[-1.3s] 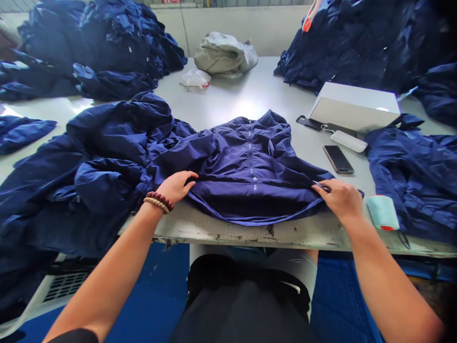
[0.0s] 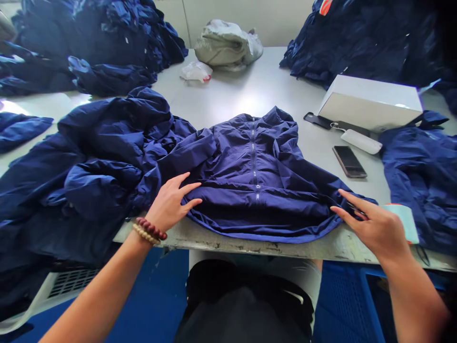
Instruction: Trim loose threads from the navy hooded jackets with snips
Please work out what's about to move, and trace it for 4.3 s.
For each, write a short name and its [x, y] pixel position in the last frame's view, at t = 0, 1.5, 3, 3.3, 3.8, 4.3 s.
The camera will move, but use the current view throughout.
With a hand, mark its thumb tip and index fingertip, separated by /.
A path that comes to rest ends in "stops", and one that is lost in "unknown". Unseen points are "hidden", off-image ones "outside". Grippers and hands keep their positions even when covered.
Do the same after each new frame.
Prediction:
navy hooded zip jacket: [255, 176] [249, 166] [254, 168] [254, 168] [252, 169] [258, 169]
black thread snips: [356, 211] [278, 173] [302, 159] [322, 151] [275, 176] [279, 168]
left hand: [202, 202]/[202, 185] [249, 168]/[251, 165] [252, 177]/[254, 173] [252, 176]/[253, 172] [252, 175]/[251, 176] [257, 182]/[259, 171]
right hand: [332, 209]/[337, 191] [266, 171]/[276, 180] [292, 152]/[292, 161] [305, 144]/[311, 140] [263, 174]/[269, 183] [267, 168]/[277, 178]

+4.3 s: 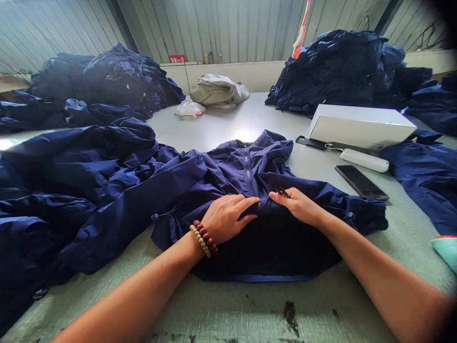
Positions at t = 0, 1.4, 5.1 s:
navy hooded zip jacket: [256, 196] [253, 203] [259, 207]
black thread snips: [283, 193] [279, 207] hidden
left hand: [256, 215]/[258, 200] [252, 209]/[249, 210] [214, 220]/[205, 194]
right hand: [267, 195]/[282, 208] [263, 217]/[265, 196] unknown

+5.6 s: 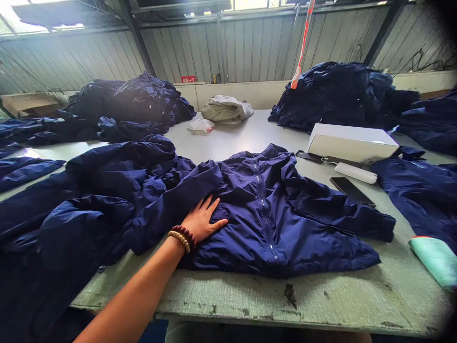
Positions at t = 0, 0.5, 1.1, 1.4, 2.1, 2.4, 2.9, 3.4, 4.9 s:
navy hooded zip jacket: [264, 210] [264, 210] [264, 210] [264, 210] [266, 216] [268, 224] [267, 220] [267, 224] [267, 217]
black thread snips: hidden hidden [290, 203] [271, 208] [171, 236] [237, 205] [281, 208] [284, 207] [285, 204]
left hand: [227, 219]/[218, 199] [226, 221]/[218, 200] [216, 230]/[220, 216] [169, 262]/[175, 244] [153, 239]/[158, 241] [213, 208]/[214, 206] [251, 204]/[251, 208] [252, 206]/[251, 210] [260, 221]/[259, 214]

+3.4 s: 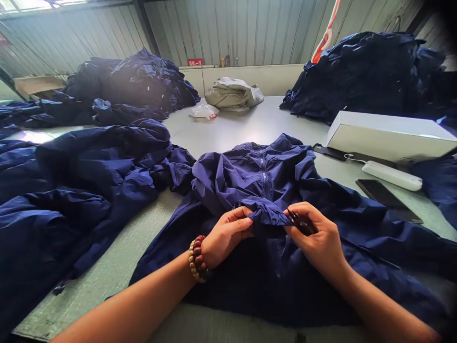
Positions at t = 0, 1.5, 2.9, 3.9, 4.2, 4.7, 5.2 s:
navy hooded zip jacket: [271, 229] [272, 221] [272, 220] [269, 217] [270, 217] [264, 212] [261, 200]
black thread snips: [300, 222] [303, 221] [300, 221] [311, 220] [313, 206] [313, 207] hidden
left hand: [255, 220]/[254, 223] [265, 245]/[264, 231] [254, 228]/[264, 206] [251, 230]/[249, 227] [261, 224]/[267, 216] [274, 262]/[281, 224] [282, 248]/[290, 235]
right hand: [284, 221]/[285, 218] [289, 234]/[292, 219] [287, 212]/[280, 205] [288, 226]/[291, 212] [297, 210]/[297, 202] [299, 200]/[296, 199] [431, 231]/[443, 223]

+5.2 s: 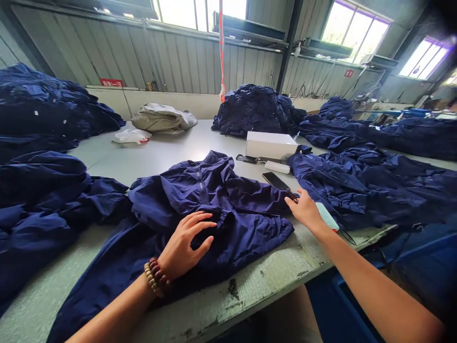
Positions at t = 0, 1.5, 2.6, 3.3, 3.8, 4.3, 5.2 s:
navy hooded zip jacket: [211, 214] [200, 232] [198, 226] stops
left hand: [211, 236]/[217, 225] [194, 220]/[194, 223] [187, 220]/[191, 222] [185, 220]/[192, 224] [177, 225]/[178, 230] [191, 233]/[194, 228] [187, 229]/[195, 222]
right hand: [284, 196]/[289, 191] [198, 223]/[205, 220] [205, 222]/[204, 221] [204, 216]/[208, 219] [205, 220]/[209, 227] [201, 226]/[212, 226] [204, 222]/[210, 223]

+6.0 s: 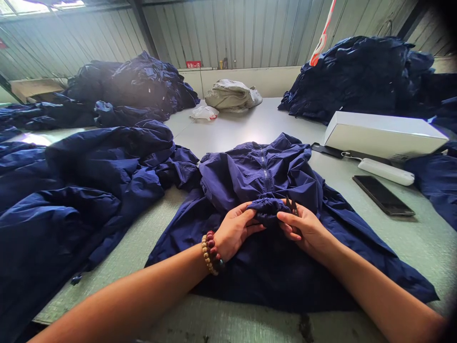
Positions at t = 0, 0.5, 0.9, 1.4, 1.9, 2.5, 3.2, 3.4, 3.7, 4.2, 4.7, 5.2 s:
black thread snips: [293, 212] [292, 211] [292, 210] [292, 207] [291, 208] [292, 207] [299, 212] [296, 204] [295, 210] [308, 217] [319, 211] [309, 195]
left hand: [261, 208]/[264, 205] [260, 206]/[263, 207] [257, 202]/[263, 207] [258, 205]/[259, 214] [263, 208]/[263, 211] [269, 217]/[263, 210] [255, 204]/[262, 209] [260, 215]/[261, 208] [268, 218]/[251, 215] [254, 227]/[244, 226] [241, 214]/[246, 207] [255, 227]/[265, 216]
right hand: [277, 214]/[278, 207] [282, 203]/[283, 211] [280, 210]/[278, 209] [282, 204]/[282, 215] [281, 204]/[278, 212] [280, 204]/[276, 209] [291, 199]/[289, 210] [289, 203]/[286, 209] [271, 220]/[280, 214] [287, 217]/[299, 224] [291, 205]/[301, 196] [297, 192]/[295, 186]

